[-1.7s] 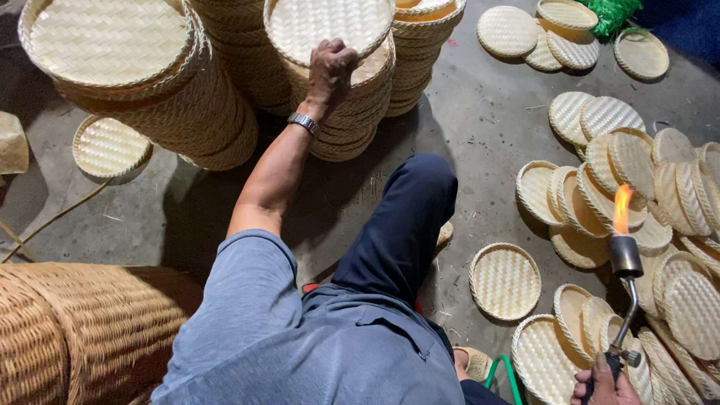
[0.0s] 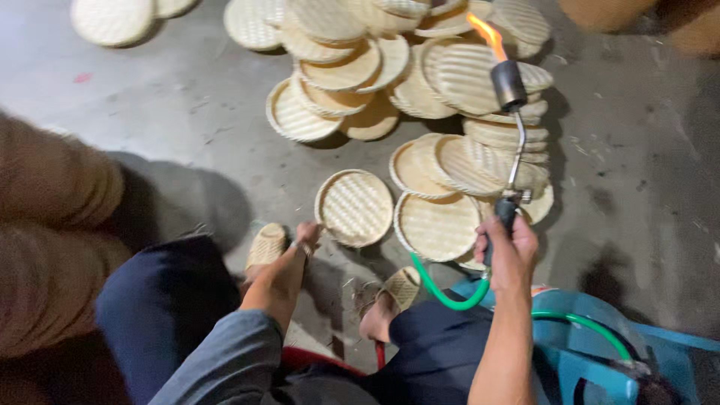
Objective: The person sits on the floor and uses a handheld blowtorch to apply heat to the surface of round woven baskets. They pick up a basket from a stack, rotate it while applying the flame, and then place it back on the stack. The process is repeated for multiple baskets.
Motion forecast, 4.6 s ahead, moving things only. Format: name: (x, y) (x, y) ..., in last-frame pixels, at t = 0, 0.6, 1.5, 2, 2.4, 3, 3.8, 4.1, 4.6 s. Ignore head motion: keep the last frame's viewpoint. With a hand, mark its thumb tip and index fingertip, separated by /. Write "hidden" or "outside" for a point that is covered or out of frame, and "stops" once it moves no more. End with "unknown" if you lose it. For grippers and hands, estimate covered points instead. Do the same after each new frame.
gas blowtorch with green hose: (519, 152) (493, 153) (359, 239) (369, 238) (383, 235) (393, 226) (397, 220) (386, 222) (363, 253)
round woven bamboo tray: (354, 208) (352, 193) (202, 109) (220, 132) (241, 137) (268, 158) (274, 181) (277, 182) (278, 161)
left hand: (325, 228)/(327, 227) (334, 211)/(328, 212) (197, 152)/(193, 154) (210, 178)/(205, 178) (222, 181)/(216, 181) (230, 183)/(229, 179) (228, 185)/(224, 180) (232, 186)/(227, 180) (237, 182)/(236, 181)
right hand: (490, 217)/(489, 223) (469, 217)/(468, 222) (380, 298)/(385, 306) (384, 298)/(385, 300) (400, 291)/(402, 294) (408, 286)/(413, 296) (415, 278)/(418, 290) (401, 280)/(407, 293) (386, 305)/(390, 321)

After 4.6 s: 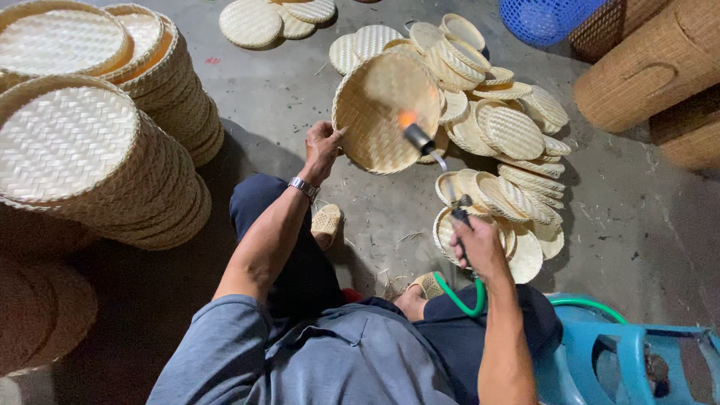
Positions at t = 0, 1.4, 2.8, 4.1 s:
gas blowtorch with green hose: (446, 174) (515, 153) (438, 187) (469, 174)
round woven bamboo tray: (387, 111) (426, 214) (351, 97) (366, 112)
left hand: (344, 127)/(341, 128) (385, 170)/(393, 154) (313, 134)/(309, 128) (315, 116)/(316, 117)
right hand: (454, 216)/(453, 233) (491, 217)/(499, 215) (449, 234)/(450, 241) (473, 223)/(472, 231)

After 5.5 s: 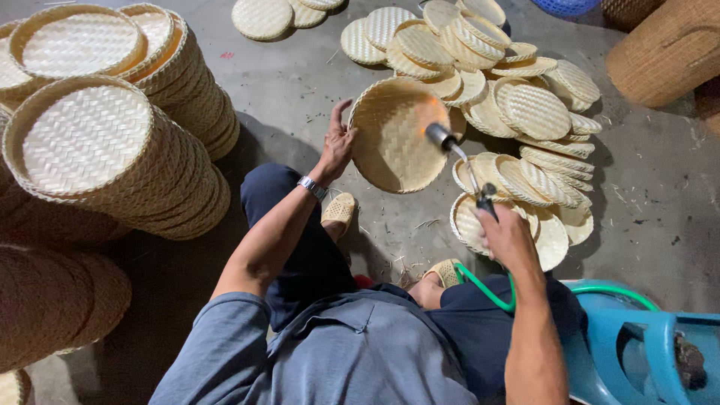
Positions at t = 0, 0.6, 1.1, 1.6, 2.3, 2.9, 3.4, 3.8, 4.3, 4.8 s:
gas blowtorch with green hose: (469, 169) (507, 171) (448, 170) (483, 163) (473, 176) (458, 141) (419, 171) (449, 176) (481, 165) (490, 159)
round woven bamboo tray: (399, 135) (385, 179) (377, 131) (386, 123) (383, 105) (381, 112) (362, 97) (357, 84) (369, 83) (380, 106)
left hand: (356, 130)/(353, 106) (379, 179)/(380, 173) (363, 122)/(362, 122) (339, 107)/(347, 111) (329, 106)/(339, 105) (339, 110)/(352, 107) (323, 106)/(332, 99) (306, 95)/(316, 81) (308, 89)/(320, 81) (321, 94)/(332, 91)
right hand: (479, 210)/(477, 219) (506, 221)/(502, 237) (468, 220)/(462, 224) (482, 211)/(479, 221) (481, 224)/(478, 239) (469, 193)/(468, 210) (444, 217)/(446, 232) (474, 223)/(474, 239) (498, 215)/(495, 230) (510, 206)/(505, 220)

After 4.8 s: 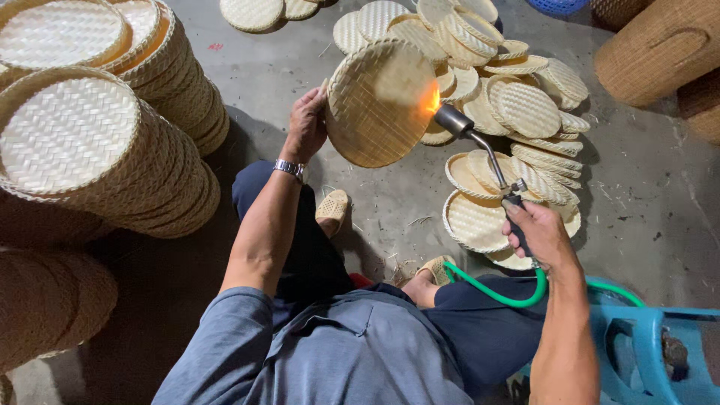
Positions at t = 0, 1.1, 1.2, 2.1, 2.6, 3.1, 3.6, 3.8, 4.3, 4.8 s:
gas blowtorch with green hose: (492, 160) (444, 188) (456, 185) (471, 173) (480, 168) (482, 156) (446, 177) (467, 141) (427, 172) (475, 139)
round woven bamboo tray: (381, 104) (369, 96) (370, 96) (378, 103) (380, 103) (389, 124) (381, 121) (388, 131) (373, 108) (292, 58)
left hand: (322, 90)/(333, 87) (314, 93)/(325, 89) (316, 93)/(326, 89) (324, 98)/(331, 97) (326, 98)/(335, 96) (343, 107)/(354, 109) (344, 111)/(352, 110) (346, 117)/(355, 114) (335, 104)/(345, 100) (310, 104)/(308, 92)
right hand: (510, 206)/(505, 221) (479, 231)/(477, 242) (484, 227)/(485, 242) (486, 223)/(484, 238) (492, 221)/(488, 237) (496, 204)/(494, 222) (474, 221)/(474, 235) (489, 193)/(486, 210) (457, 217)/(459, 233) (489, 194)/(487, 207)

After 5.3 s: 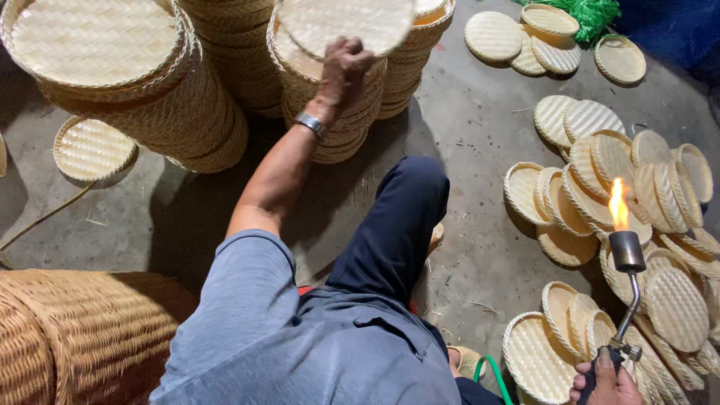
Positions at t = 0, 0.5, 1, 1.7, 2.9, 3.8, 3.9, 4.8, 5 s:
gas blowtorch with green hose: (633, 301) (629, 296) (653, 314) outside outside (675, 325) (640, 314) (631, 312) (635, 318)
round woven bamboo tray: (344, 11) (325, 25) (319, 30) hidden hidden hidden (368, 38) stops
round woven bamboo tray with deep rim: (586, 325) (586, 325) (586, 325) (586, 325) (564, 313) (564, 195) (584, 175) (608, 164) (606, 175)
round woven bamboo tray: (560, 315) (560, 315) (560, 315) (560, 315) (556, 280) (499, 260) stops
pale woven bamboo tray: (598, 330) (598, 330) (598, 330) (598, 330) (569, 296) (529, 267) stops
left hand: (376, 56)/(371, 64) (347, 78)/(352, 80) (371, 90)/(370, 60) (531, 285)/(535, 270) (542, 287)/(537, 267) (514, 187)/(512, 182) (527, 170)/(525, 164) (537, 160)/(542, 147) (537, 166)/(543, 154)
right hand: (605, 355)/(596, 356) (601, 353)/(588, 361) (616, 358)/(596, 365) outside outside (638, 365)/(624, 367) (613, 358)/(600, 360) (589, 359)/(581, 359) (601, 363)/(593, 362)

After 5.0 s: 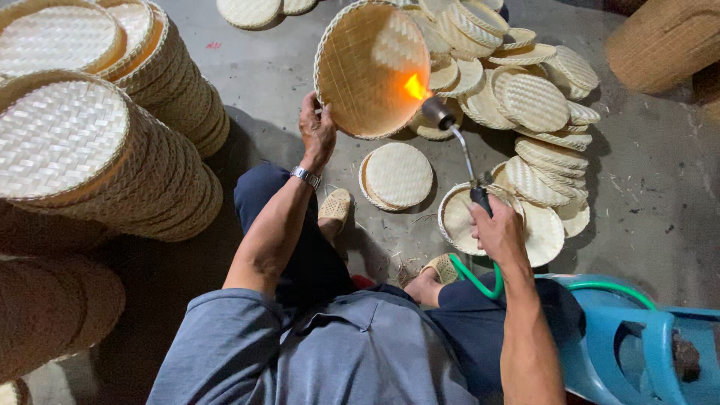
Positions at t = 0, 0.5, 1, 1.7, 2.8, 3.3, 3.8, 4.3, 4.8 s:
gas blowtorch with green hose: (466, 155) (478, 155) (474, 165) (460, 124) (529, 133) (525, 141) (443, 180) (426, 187) (439, 180)
round woven bamboo tray with deep rim: (372, 70) (383, 92) (386, 103) (390, 117) (439, 135) (435, 190) (409, 118) (362, 75) (366, 75)
left hand: (328, 103)/(322, 90) (334, 110)/(334, 98) (336, 114)/(340, 102) (340, 122)/(344, 113) (383, 175)/(382, 162) (390, 148)/(394, 131) (361, 135)/(359, 128) (329, 117)/(322, 110) (330, 121)/(325, 112)
right hand: (473, 206)/(471, 209) (482, 201)/(482, 211) (482, 204)/(482, 217) (467, 176)/(467, 187) (475, 180)/(488, 187) (494, 204)/(506, 202) (457, 228)/(461, 233) (445, 233)/(453, 234) (454, 220)/(462, 223)

